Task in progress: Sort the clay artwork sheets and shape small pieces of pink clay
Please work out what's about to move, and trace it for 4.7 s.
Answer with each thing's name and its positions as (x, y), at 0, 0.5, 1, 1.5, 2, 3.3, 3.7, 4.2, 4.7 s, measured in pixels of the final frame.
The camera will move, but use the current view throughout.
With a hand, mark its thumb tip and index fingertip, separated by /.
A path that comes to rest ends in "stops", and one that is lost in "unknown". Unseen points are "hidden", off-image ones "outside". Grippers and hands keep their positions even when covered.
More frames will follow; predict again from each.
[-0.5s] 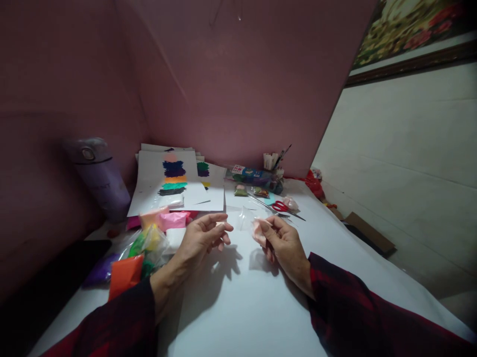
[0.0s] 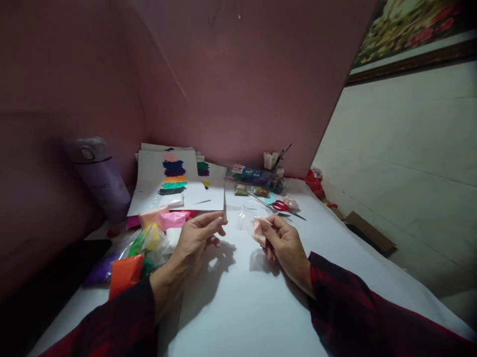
small clear bag of pale pink clay: (256, 229) (251, 231) (246, 234) (248, 260) (247, 264) (246, 269) (243, 260) (243, 261) (244, 264)
left hand: (227, 219)/(224, 217) (227, 223)/(227, 223) (230, 221)/(224, 229) (240, 238)/(238, 245) (242, 239)/(237, 246) (245, 244)/(242, 250) (240, 238)/(234, 245) (241, 238)/(236, 244) (244, 241)/(239, 244)
right hand: (261, 221)/(262, 232) (257, 223)/(256, 232) (254, 229)/(254, 237) (253, 238)/(252, 245) (250, 242)/(251, 247) (248, 245)/(251, 254) (252, 237)/(255, 246) (248, 239)/(250, 245) (248, 241)/(251, 248)

